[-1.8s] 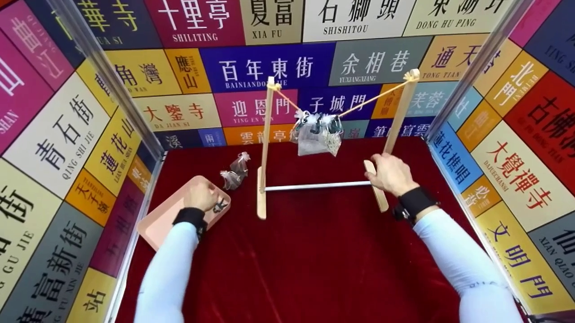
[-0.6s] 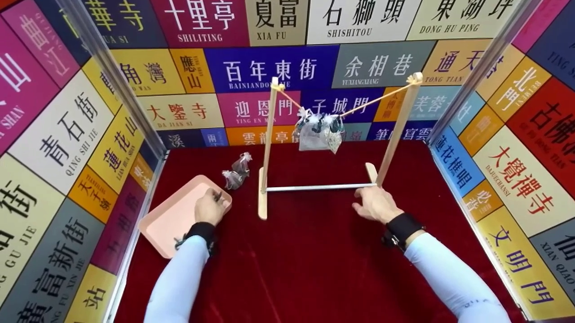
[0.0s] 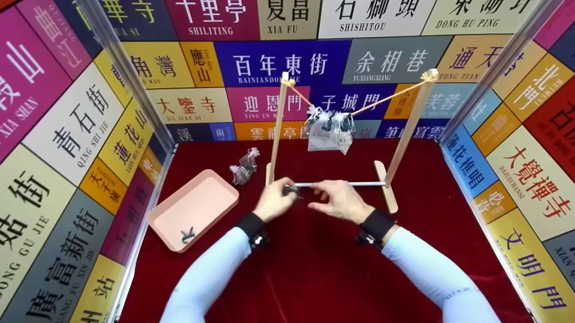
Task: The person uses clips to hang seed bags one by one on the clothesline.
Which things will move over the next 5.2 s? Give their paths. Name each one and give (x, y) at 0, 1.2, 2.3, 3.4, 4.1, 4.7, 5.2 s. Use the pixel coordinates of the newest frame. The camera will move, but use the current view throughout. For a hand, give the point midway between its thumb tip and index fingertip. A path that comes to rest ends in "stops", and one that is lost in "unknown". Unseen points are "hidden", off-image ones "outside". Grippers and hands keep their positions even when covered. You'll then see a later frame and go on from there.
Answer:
dark green clip: (291, 190) (319, 197) (330, 189) (317, 102) (315, 108) (312, 115) (310, 117)
small mesh seed bag: (240, 175) (240, 175) (250, 178) (299, 124) (300, 130) stops
left hand: (299, 188) (278, 166) (257, 164) (303, 102) (310, 99) (307, 108) (257, 139)
right hand: (316, 193) (337, 197) (346, 189) (338, 101) (331, 101) (331, 120) (350, 154)

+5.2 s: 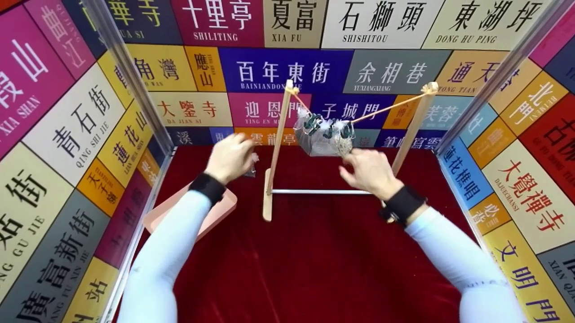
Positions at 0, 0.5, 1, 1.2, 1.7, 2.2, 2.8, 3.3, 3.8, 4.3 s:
dark green clip: hidden hidden hidden hidden hidden (203, 200) (286, 192) (309, 202) (337, 197) (341, 202)
small mesh seed bag: (252, 167) (252, 167) (252, 167) (252, 167) (252, 167) (252, 167) (252, 167) (252, 167) (252, 167) (258, 177)
left hand: (258, 145) (204, 203) (204, 222) (203, 224) (193, 232) (211, 201) (298, 195) (321, 204) (259, 159) (266, 165)
right hand: (350, 162) (373, 185) (367, 199) (366, 204) (364, 208) (361, 207) (325, 196) (322, 202) (353, 200) (361, 205)

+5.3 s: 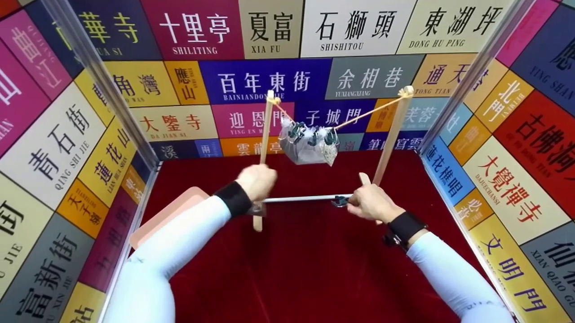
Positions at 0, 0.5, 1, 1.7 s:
dark green clip: (340, 201) (341, 215) hidden hidden
small mesh seed bag: (257, 207) (354, 160) (343, 140) (341, 148)
left hand: (272, 182) (353, 139) (345, 119) (346, 117)
right hand: (359, 204) (360, 211) (385, 134) (360, 113)

